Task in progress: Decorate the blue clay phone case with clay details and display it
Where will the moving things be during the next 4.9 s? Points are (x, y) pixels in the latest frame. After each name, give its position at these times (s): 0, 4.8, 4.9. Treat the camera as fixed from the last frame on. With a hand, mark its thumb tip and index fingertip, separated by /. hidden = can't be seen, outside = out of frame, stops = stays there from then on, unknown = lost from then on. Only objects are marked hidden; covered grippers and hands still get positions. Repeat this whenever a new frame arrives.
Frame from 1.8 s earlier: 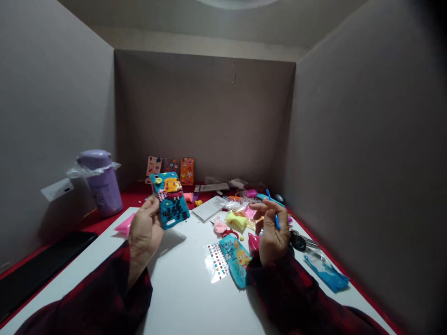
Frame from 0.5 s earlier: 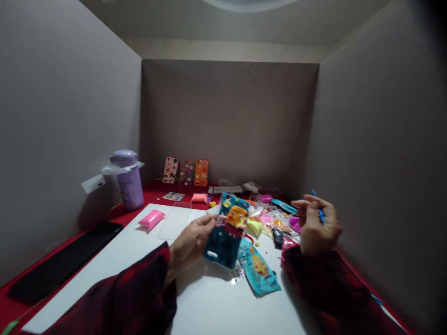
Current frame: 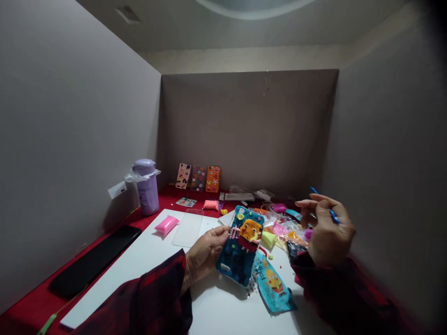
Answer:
blue clay-decorated phone case: (241, 245) (214, 211) (214, 212)
thin blue sculpting tool: (328, 208) (292, 251) (293, 249)
left hand: (232, 232)/(240, 232) (207, 205)/(210, 200) (207, 206)/(211, 201)
right hand: (322, 198)/(311, 197) (286, 257)/(279, 252) (288, 256)/(281, 252)

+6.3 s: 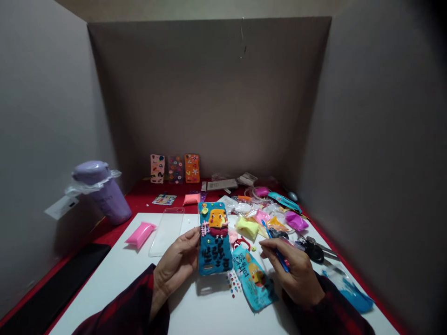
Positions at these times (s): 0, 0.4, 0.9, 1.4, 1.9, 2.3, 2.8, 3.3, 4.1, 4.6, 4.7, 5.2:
blue clay-decorated phone case: (214, 238) (214, 238) (215, 238) (206, 241) (209, 245) (212, 245) stops
thin blue sculpting tool: (277, 249) (277, 249) (277, 249) (279, 248) (291, 240) (302, 236) (299, 267) (270, 265) hidden hidden hidden (243, 252)
teal cartoon-printed packet: (254, 277) (254, 277) (254, 277) (254, 277) (254, 277) (254, 277) (254, 277) (253, 267) (271, 230) stops
left hand: (203, 233)/(212, 225) (205, 234)/(212, 226) (205, 234)/(213, 227) (201, 231)/(207, 224) (209, 239)/(213, 229) (210, 237)/(207, 227) (212, 247)/(219, 240) (222, 267)/(235, 265) (221, 267)/(232, 269) (219, 266)/(231, 268) (218, 266)/(230, 268) (234, 280)/(238, 289)
right hand: (267, 250)/(261, 247) (268, 251)/(262, 246) (268, 250)/(263, 246) (269, 249)/(263, 245) (280, 240)/(274, 235) (287, 234)/(283, 231) (291, 274)/(282, 271) (273, 290)/(264, 293) (265, 252)/(255, 248) (250, 259)/(246, 260) (252, 259)/(246, 258) (243, 279)/(234, 277)

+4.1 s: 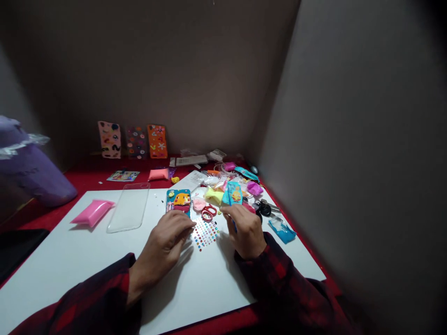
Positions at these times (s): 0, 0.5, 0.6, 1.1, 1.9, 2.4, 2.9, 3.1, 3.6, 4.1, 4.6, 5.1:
thin blue sculpting tool: hidden hidden hidden (209, 214) (278, 199) (266, 186) hidden hidden hidden (242, 185) (236, 186) (225, 199)
teal cartoon-printed packet: (233, 194) (233, 194) (233, 194) (233, 194) (233, 194) (233, 194) (233, 194) (233, 194) (233, 194) (222, 201) (227, 204) (227, 204)
bag of black clay: hidden hidden hidden hidden hidden hidden hidden hidden (239, 199) (238, 196) (224, 206) (221, 219)
left hand: (188, 230)/(198, 229) (187, 229)/(197, 229) (186, 229)/(196, 229) (201, 237)/(204, 244) (206, 229)/(203, 241) (206, 225)/(217, 220) (208, 232)/(220, 229) (207, 230)/(219, 229) (208, 231)/(220, 230) (210, 232)/(221, 229) (219, 212)/(215, 200) (213, 212)/(214, 217)
right hand: (228, 213)/(220, 211) (216, 222)/(213, 223) (217, 221)/(212, 222) (208, 235)/(200, 234) (268, 200)/(264, 198) (259, 196)/(254, 193) (247, 194)/(245, 191) (252, 189)/(249, 186) (233, 202)/(237, 196) (235, 202)/(234, 193) (226, 211)/(229, 205) (219, 219)/(219, 218)

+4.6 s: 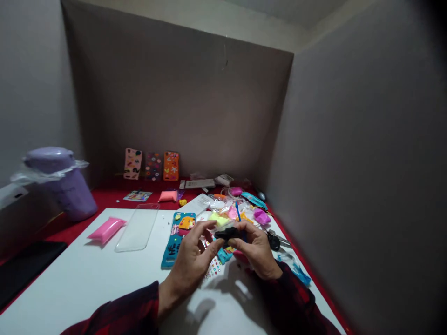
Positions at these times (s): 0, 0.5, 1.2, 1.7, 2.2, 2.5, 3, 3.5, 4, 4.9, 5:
thin blue sculpting tool: (239, 214) (228, 226) (222, 230) stops
bag of black clay: (228, 234) (223, 247) (224, 254) (220, 257) (218, 257) (219, 258) (221, 257) stops
left hand: (220, 240)/(218, 227) (215, 240)/(216, 245) (218, 245)/(217, 252) (215, 245)/(213, 254) (211, 239)/(210, 253) (212, 244)/(215, 249) (214, 249)/(217, 251) (214, 248)/(217, 253) (213, 248)/(216, 254) (216, 256)/(213, 258) (216, 253)/(212, 256)
right hand: (229, 239)/(232, 233) (220, 248)/(221, 246) (219, 251)/(218, 254) (216, 253)/(218, 258) (220, 249)/(223, 257) (221, 250)/(223, 258) (223, 249)/(224, 255) stops

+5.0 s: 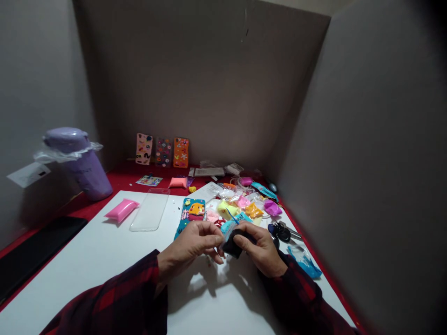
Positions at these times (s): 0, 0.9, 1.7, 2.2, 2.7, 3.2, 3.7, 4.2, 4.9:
left hand: (227, 238)/(222, 241) (226, 240)/(225, 246) (229, 244)/(225, 245) (226, 242)/(224, 244) (227, 238)/(222, 246) (227, 244)/(224, 247) (228, 248)/(223, 248) (225, 245)/(222, 249) (220, 241)/(218, 247)

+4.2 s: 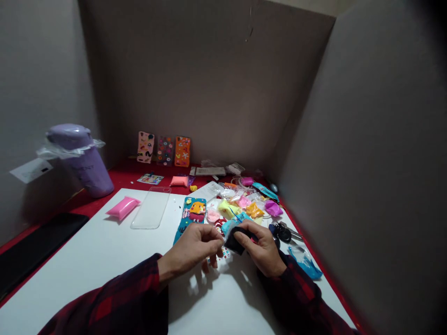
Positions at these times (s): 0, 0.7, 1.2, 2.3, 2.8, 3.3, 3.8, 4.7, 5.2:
thin blue sculpting tool: (236, 218) (236, 217) (233, 223) (231, 226) (229, 229) hidden hidden hidden (240, 229)
bag of black clay: (235, 240) (234, 240) (232, 243) (231, 247) (228, 251) (231, 253) (232, 254) (231, 252) (222, 243)
left hand: (227, 244)/(224, 248) (222, 240)/(220, 245) (225, 238)/(227, 238) (226, 238)/(227, 235) (229, 239)/(222, 245) (229, 236)/(224, 244) (229, 236)/(221, 243) (228, 235)/(222, 243) (230, 231)/(223, 239)
right hand: (236, 233)/(236, 238) (235, 233)/(234, 237) (230, 240)/(229, 243) (228, 246)/(225, 244) (227, 248)/(226, 251) (229, 249)/(228, 252) (228, 248)/(228, 253) (231, 242)/(229, 251) (231, 239)/(226, 241)

